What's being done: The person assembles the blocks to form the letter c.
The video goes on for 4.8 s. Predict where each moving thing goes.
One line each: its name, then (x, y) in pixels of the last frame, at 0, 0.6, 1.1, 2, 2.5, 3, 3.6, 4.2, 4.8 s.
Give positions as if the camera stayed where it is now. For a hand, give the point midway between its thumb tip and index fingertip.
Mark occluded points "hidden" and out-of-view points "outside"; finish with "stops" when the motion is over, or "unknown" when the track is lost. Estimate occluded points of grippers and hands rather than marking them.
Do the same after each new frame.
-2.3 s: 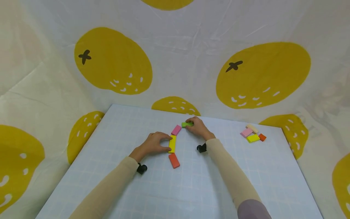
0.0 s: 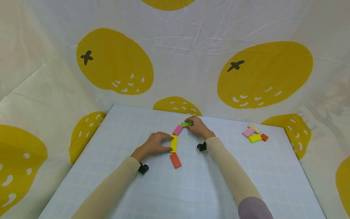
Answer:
left hand: (172, 145) (172, 145) (172, 145) (172, 146) (172, 145) (172, 145) (173, 146) (173, 145) (177, 139)
right hand: (185, 125) (185, 124) (185, 124) (193, 124) (209, 128) (230, 129) (246, 133) (249, 133) (249, 133)

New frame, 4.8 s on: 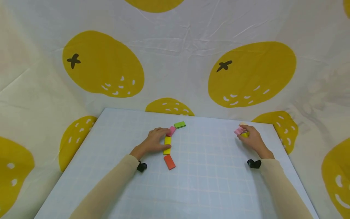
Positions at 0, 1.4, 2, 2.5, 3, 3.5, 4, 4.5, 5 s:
light pink block: (239, 131) (238, 131) (234, 132) (229, 134) (226, 136) (225, 137) (224, 139) (218, 143) (208, 149)
right hand: (240, 131) (239, 133) (237, 133) (231, 133) (225, 137) (223, 137) (221, 140) (215, 145) (206, 150)

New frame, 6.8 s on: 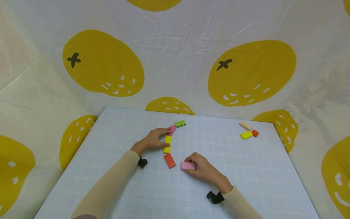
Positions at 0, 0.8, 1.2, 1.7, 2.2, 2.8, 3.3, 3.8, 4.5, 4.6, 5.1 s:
light pink block: (188, 165) (182, 170) stops
right hand: (184, 169) (178, 173) (178, 173) (179, 173) (178, 173) (178, 173) (179, 172) (184, 165) (207, 149) (211, 148) (222, 144)

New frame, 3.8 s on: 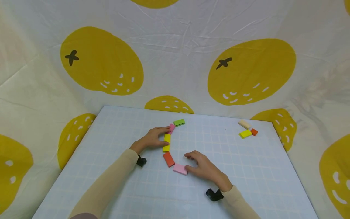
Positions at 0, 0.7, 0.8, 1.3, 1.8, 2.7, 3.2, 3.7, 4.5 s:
right hand: (184, 164) (207, 148) (210, 147) (222, 142) (237, 137) (246, 135) (243, 134) (241, 134) (241, 135)

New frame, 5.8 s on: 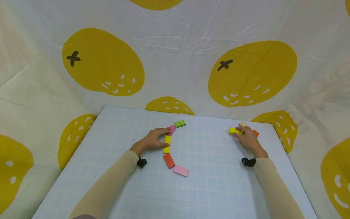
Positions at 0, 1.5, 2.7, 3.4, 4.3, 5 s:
yellow block: (235, 131) (211, 125) (197, 124) (192, 123) stops
right hand: (235, 132) (211, 126) (195, 124) (191, 123) stops

